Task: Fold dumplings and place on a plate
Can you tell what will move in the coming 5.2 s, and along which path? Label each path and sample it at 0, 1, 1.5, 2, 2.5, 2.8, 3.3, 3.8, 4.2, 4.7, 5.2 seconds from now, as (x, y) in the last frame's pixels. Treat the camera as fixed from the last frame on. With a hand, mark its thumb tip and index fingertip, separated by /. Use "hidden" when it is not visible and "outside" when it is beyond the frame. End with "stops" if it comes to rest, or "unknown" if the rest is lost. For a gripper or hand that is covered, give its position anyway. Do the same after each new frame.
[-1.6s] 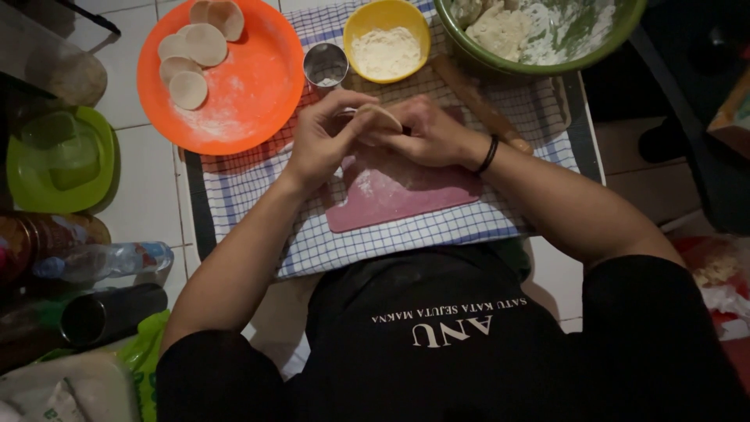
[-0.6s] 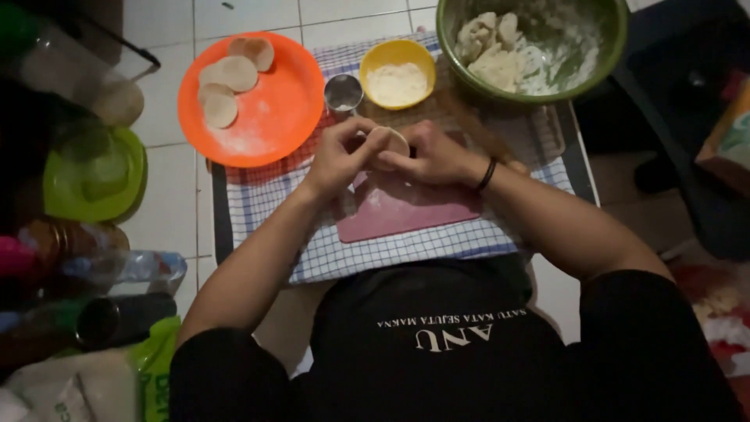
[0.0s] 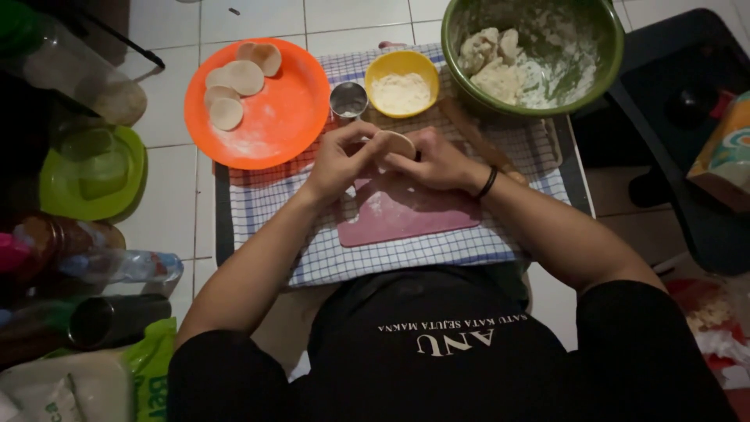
right hand: (383, 160)/(404, 172) (380, 159)/(396, 163) (383, 148)/(382, 146) (385, 153)/(390, 166) (383, 151)/(401, 168) (387, 151)/(406, 168) (388, 155)/(411, 172) (384, 162)/(401, 174) (383, 159)/(410, 171) stops

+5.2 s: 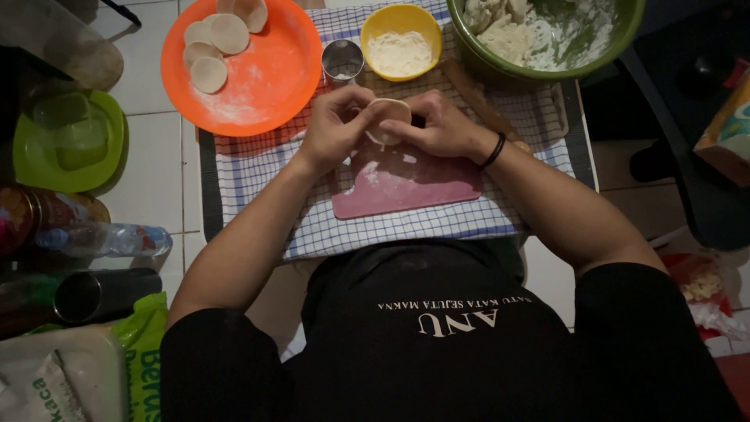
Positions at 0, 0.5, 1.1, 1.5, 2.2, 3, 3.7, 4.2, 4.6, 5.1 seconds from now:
piece of pale dough: (388, 120) (385, 117) (385, 116) (388, 112) (385, 100) (386, 91) (386, 94) (397, 101) (394, 103) (386, 109)
left hand: (386, 101)/(383, 102) (387, 103)/(387, 105) (385, 97)/(383, 97) (382, 96)/(381, 101) (383, 88)/(384, 88) (387, 102)/(385, 80) (383, 100)/(383, 95) (385, 100)/(385, 96) (386, 102)/(383, 96) (386, 97)/(390, 95)
right hand: (382, 125)/(404, 139) (380, 125)/(402, 140) (381, 124)/(404, 141) (378, 131)/(402, 141) (377, 115)/(393, 118) (391, 100)/(387, 86) (391, 100)/(391, 99) (387, 110)/(398, 111) (374, 121)/(380, 114) (374, 118)/(390, 128)

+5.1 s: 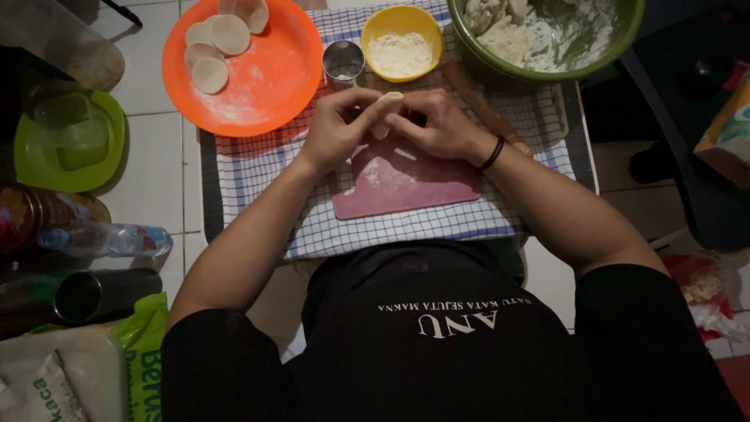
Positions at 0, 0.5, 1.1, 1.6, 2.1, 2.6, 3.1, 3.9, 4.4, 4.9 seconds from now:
left hand: (388, 98)/(391, 96) (385, 100)/(387, 96) (383, 99)/(382, 90) (394, 102)/(391, 92) (385, 95)/(391, 82) (388, 106)/(396, 90) (395, 125)/(394, 85) (387, 110)/(393, 101) (398, 131)/(398, 106) (397, 120)/(396, 90)
right hand: (376, 119)/(391, 129) (376, 127)/(388, 135) (375, 145)/(390, 133) (380, 124)/(388, 114) (380, 117)/(387, 114) (391, 99)/(392, 120) (390, 104)/(405, 132) (389, 103)/(413, 137) (390, 106)/(407, 138) (389, 110)/(402, 131)

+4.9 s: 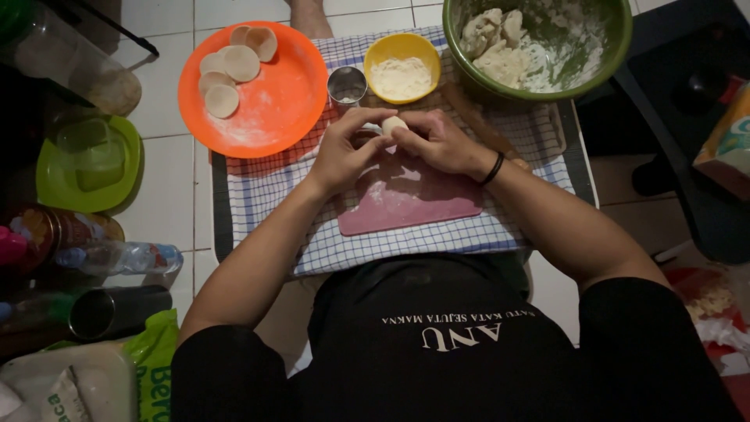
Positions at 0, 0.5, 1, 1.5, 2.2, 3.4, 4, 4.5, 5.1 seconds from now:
piece of pale dough: (394, 127) (392, 125) (393, 130) (391, 132) (390, 126) (398, 139) (397, 143) (389, 136) (390, 120)
left hand: (395, 138)/(394, 110) (393, 132)/(395, 107) (397, 139)/(396, 113) (395, 143)/(399, 114) (388, 124)/(387, 113) (392, 133)/(393, 130) (396, 139)/(394, 136) (396, 138)/(393, 134) (392, 131)/(389, 114)
right hand: (388, 128)/(401, 148) (393, 125)/(399, 140) (397, 118)/(403, 144) (390, 123)/(396, 143) (390, 130)/(403, 152) (385, 153)/(396, 159) (387, 160)/(394, 159) (389, 155)/(397, 164) (393, 127)/(408, 156)

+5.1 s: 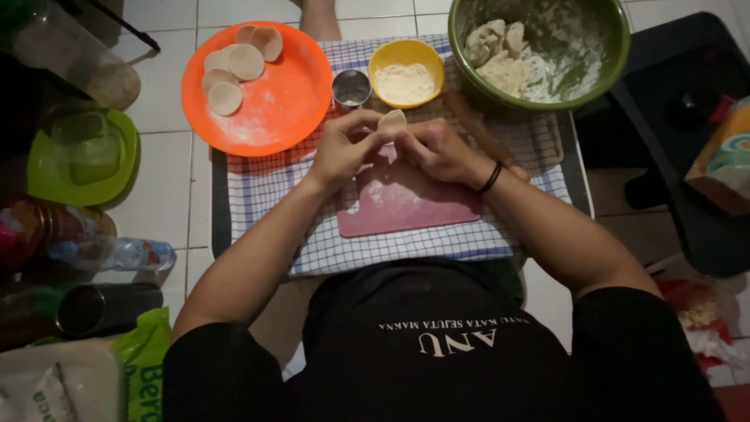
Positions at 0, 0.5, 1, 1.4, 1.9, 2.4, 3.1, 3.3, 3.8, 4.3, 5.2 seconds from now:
piece of pale dough: (393, 123) (395, 133) (394, 146) (401, 137) (393, 143) (394, 136) (399, 138) (399, 137) (398, 140) (404, 137) (400, 149)
left hand: (395, 134)/(392, 117) (400, 148)/(398, 130) (404, 158)/(397, 150) (401, 150)/(398, 146) (401, 151)/(398, 150) (400, 141)/(397, 139) (395, 138)/(394, 134) (394, 133)/(391, 134) (397, 141)/(396, 136) (391, 130)/(396, 137) (399, 149)/(397, 140)
right hand: (396, 130)/(410, 159) (399, 130)/(417, 156) (398, 132)/(416, 157) (395, 132)/(405, 139) (397, 133)/(410, 157) (399, 131)/(413, 156) (399, 132)/(413, 153) (388, 150)/(409, 160) (389, 156)/(402, 165) (390, 148)/(409, 161) (391, 165)/(409, 167)

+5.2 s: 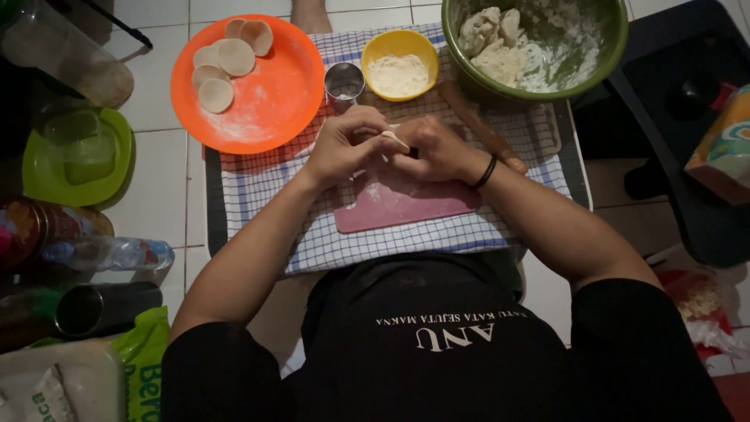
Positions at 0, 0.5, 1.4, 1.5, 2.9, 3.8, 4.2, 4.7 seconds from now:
piece of pale dough: (395, 142) (400, 138) (407, 122) (400, 125) (398, 133) (389, 131) stops
left hand: (393, 142)/(391, 133) (389, 132)/(393, 129) (395, 139)/(393, 121) (399, 143)/(391, 127) (387, 129)/(390, 129) (395, 131)/(389, 103) (391, 139)/(386, 136) (390, 133)/(391, 123)
right hand: (385, 159)/(404, 161) (384, 150)/(402, 160) (394, 125)/(411, 151) (390, 122)/(403, 153) (380, 145)/(410, 160) (380, 148)/(400, 161) (378, 161)/(399, 162) (385, 151)/(399, 162)

